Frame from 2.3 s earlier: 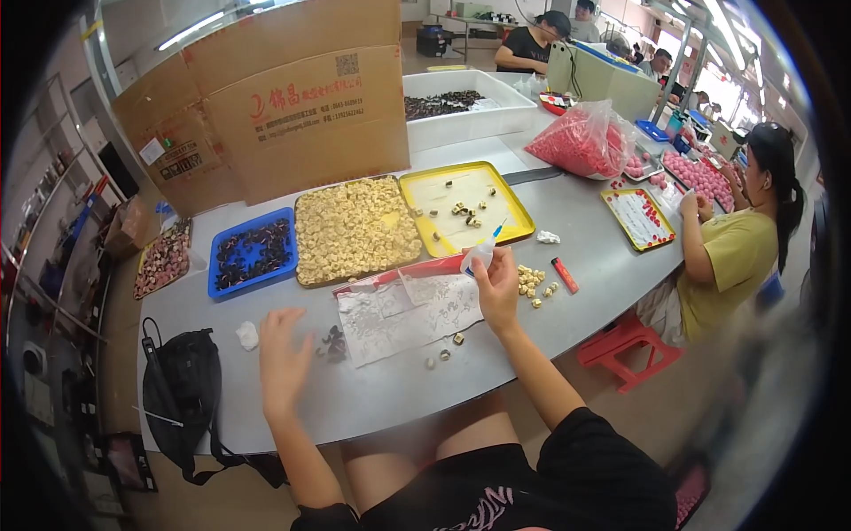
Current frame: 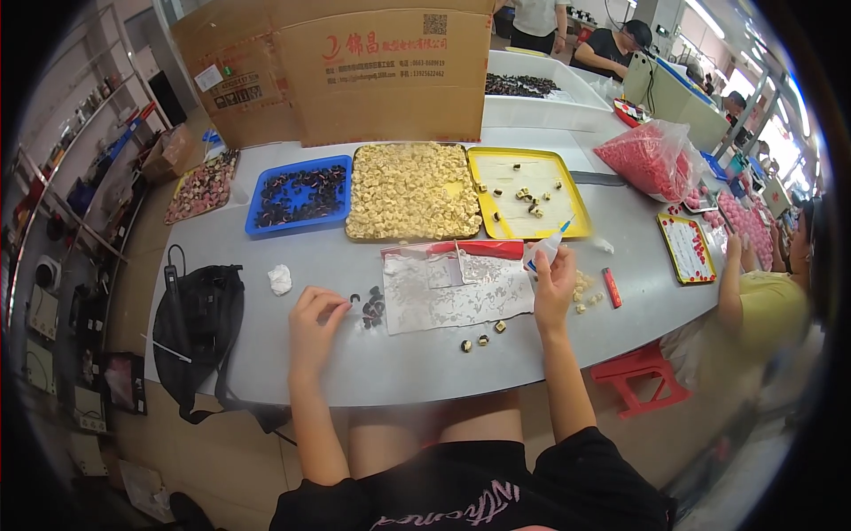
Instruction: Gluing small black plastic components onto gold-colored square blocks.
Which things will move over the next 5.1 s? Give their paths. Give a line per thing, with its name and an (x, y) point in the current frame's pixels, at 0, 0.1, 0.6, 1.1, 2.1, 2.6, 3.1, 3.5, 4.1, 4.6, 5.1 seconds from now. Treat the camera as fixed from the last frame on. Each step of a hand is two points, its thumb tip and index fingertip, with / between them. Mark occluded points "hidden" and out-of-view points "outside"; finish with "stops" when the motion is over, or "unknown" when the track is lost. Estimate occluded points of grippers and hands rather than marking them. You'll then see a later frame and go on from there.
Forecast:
white glue bottle with blue nozzle: (545, 251) (546, 251) (546, 252) (546, 251) (543, 251) (543, 252) (542, 250) (526, 230) (503, 208) (497, 224) (496, 238)
black C-shaped plastic piece: hidden hidden hidden hidden hidden hidden (354, 306) (349, 295) (403, 289) (448, 283) (452, 287)
left hand: (346, 308)/(343, 302) (348, 308)/(345, 302) (346, 309)/(345, 302) (355, 312)/(350, 306) (358, 314)/(348, 309) (357, 314)/(346, 310) (358, 316)/(347, 312) (354, 304)/(342, 300) (455, 286)/(457, 275) (451, 294)/(445, 276) (456, 300)/(437, 276)
right hand: (542, 254)/(546, 248) (543, 255)/(547, 249) (544, 255)/(546, 248) (541, 254)/(546, 249) (540, 255)/(544, 249) (539, 255)/(544, 248) (539, 255)/(543, 248) (528, 232)/(526, 224) (511, 208)/(498, 203) (515, 214)/(498, 214) (516, 216)/(490, 226)

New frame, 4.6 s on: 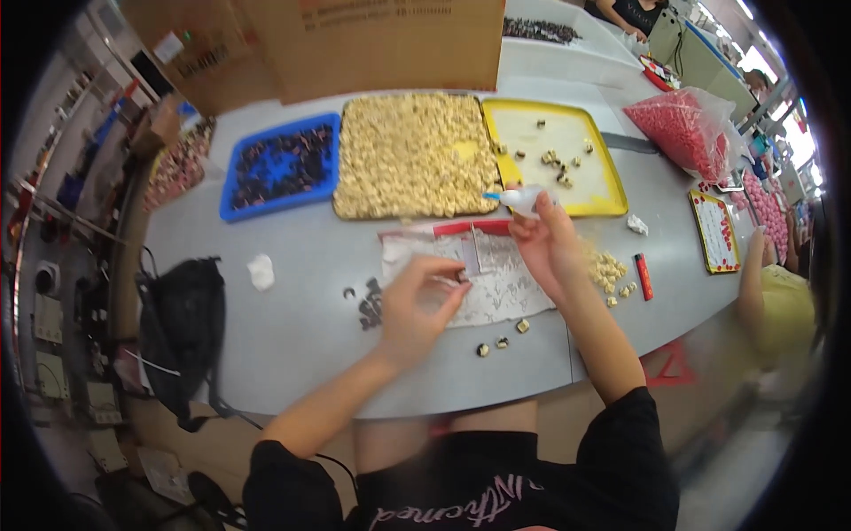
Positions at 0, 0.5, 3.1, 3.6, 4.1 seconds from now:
white glue bottle with blue nozzle: (524, 200) (523, 220) (517, 233) stops
right hand: (547, 191)/(524, 187) (549, 194)/(515, 204) (531, 207)/(513, 224) stops

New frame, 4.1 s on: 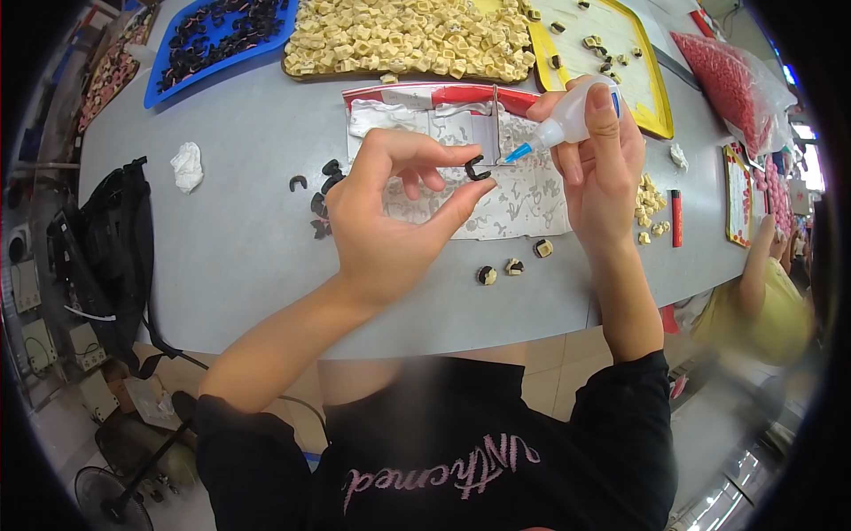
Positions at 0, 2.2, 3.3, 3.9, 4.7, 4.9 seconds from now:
white glue bottle with blue nozzle: (574, 114) (566, 116) (604, 144) (561, 180) (556, 174) (556, 174)
black C-shaped plastic piece: (476, 169) (484, 177) (462, 162) (461, 146) (455, 146) (464, 149)
left hand: (476, 191)/(441, 153) (483, 200)/(449, 162) (463, 178)/(424, 153) (459, 161)/(428, 139) (457, 164)/(436, 137) (465, 165)/(445, 138)
right hand: (609, 84)/(559, 111) (605, 80)/(550, 106) (593, 152)/(616, 129) (570, 198)/(595, 173) (638, 153)/(632, 144) (638, 151)/(629, 138)

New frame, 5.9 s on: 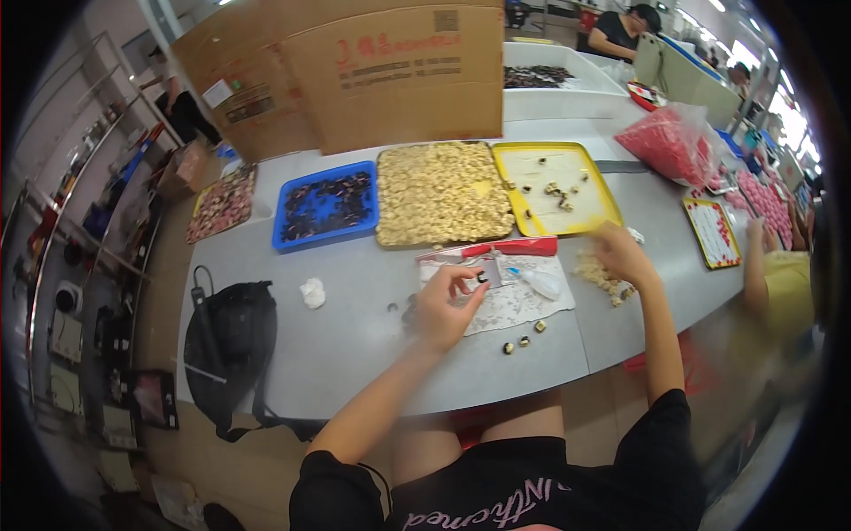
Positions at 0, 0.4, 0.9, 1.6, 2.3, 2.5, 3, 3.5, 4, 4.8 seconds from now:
black C-shaped plastic piece: (481, 277) (488, 274) (484, 273) (490, 281) (483, 280) (483, 281) (487, 287) (499, 299) (501, 303) (514, 332)
gold square block: hidden (618, 222) (533, 226) (502, 251) (492, 275) (490, 277) (495, 284) (505, 297) (507, 300) (519, 330)
left hand: (486, 286)/(474, 274) (491, 284)/(479, 273) (490, 281)/(477, 270) (494, 291)/(481, 279) (487, 291)/(467, 280) (486, 290)/(469, 278) (488, 295)/(472, 290) (495, 306)/(487, 301) (500, 311)/(490, 303) (513, 341)/(511, 320)
right hand: (602, 250)/(600, 244) (622, 229)/(620, 225) (542, 228)/(538, 221) (517, 265)/(513, 248) (502, 283)/(498, 269) (502, 285)/(497, 270) (504, 288)/(499, 274) (508, 301)/(493, 299) (513, 302)/(493, 304) (538, 340)/(509, 336)

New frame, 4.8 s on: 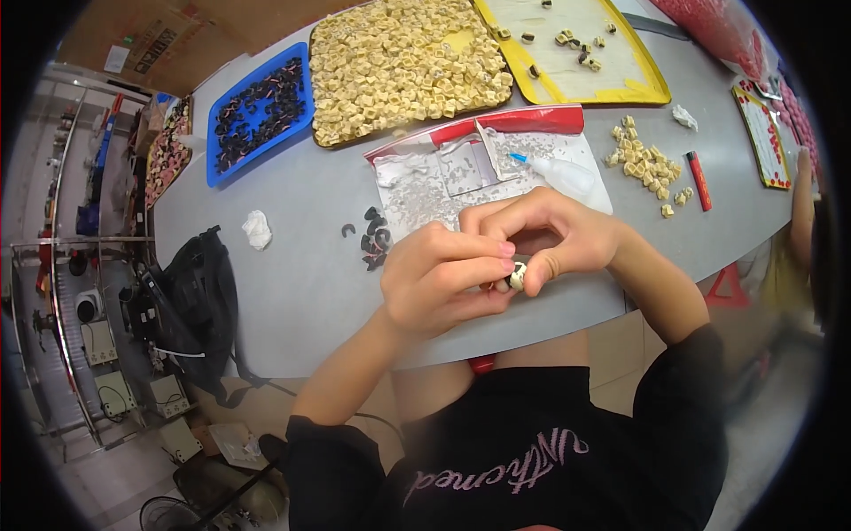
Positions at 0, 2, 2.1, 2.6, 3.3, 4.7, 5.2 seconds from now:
black C-shaped plastic piece: (511, 279) (496, 246) (493, 246) (486, 249) (475, 252) (526, 267) (532, 255)
gold square block: (519, 276) (500, 240) (498, 239) (505, 260) (480, 244) hidden (541, 253)
crumpled white tissue: (685, 117) (685, 117) (685, 117) (685, 117) (685, 117) (548, 273) (556, 280)
left hand: (512, 282)/(505, 262) (490, 256)/(488, 221) (491, 251)/(486, 224) (504, 274)/(487, 250) (475, 265)/(473, 231) (523, 295)/(525, 265) (521, 282)/(534, 255)
right hand: (547, 311)/(504, 283) (500, 265)/(483, 233) (494, 263)/(481, 228) (489, 251)/(488, 240) (495, 269)/(485, 178) (542, 285)/(528, 263) (547, 281)/(539, 275)

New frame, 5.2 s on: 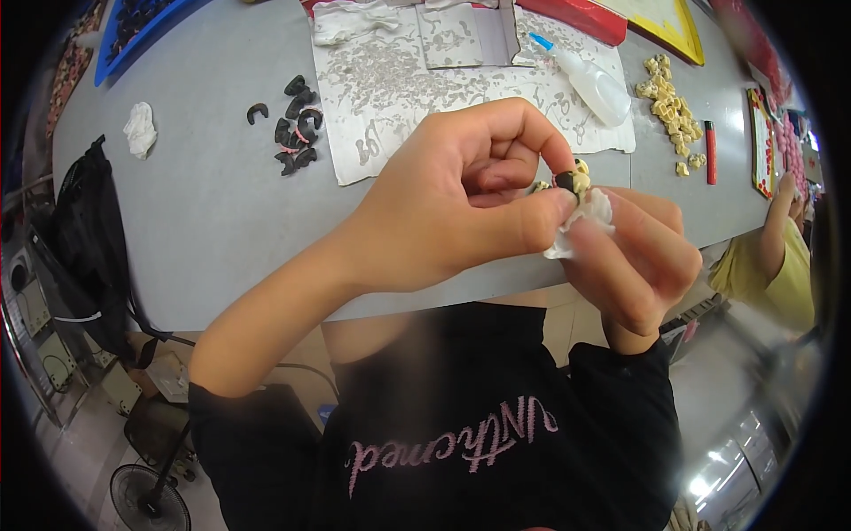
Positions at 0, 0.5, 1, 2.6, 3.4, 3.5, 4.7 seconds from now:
black C-shaped plastic piece: (565, 182) (572, 194) (561, 185) (565, 186) (562, 197) (561, 199) (557, 228)
gold square block: (580, 183) (588, 195) (575, 183) (579, 181) (579, 196) (579, 199) (574, 235)
crumpled white tissue: (581, 223) (622, 234) (589, 207) (596, 224) (622, 229) (623, 227) (605, 251)
left hand: (545, 220)/(563, 181) (544, 234)/(559, 189) (523, 220)/(535, 184) (527, 223)/(541, 180) (532, 223)/(553, 174) (534, 224)/(554, 175) (535, 258)/(542, 208)
right hand: (560, 219)/(579, 217) (557, 232)/(612, 227) (549, 206)/(585, 198) (556, 201)/(611, 201) (556, 220)/(639, 187) (555, 219)/(645, 169) (544, 273)/(567, 196)

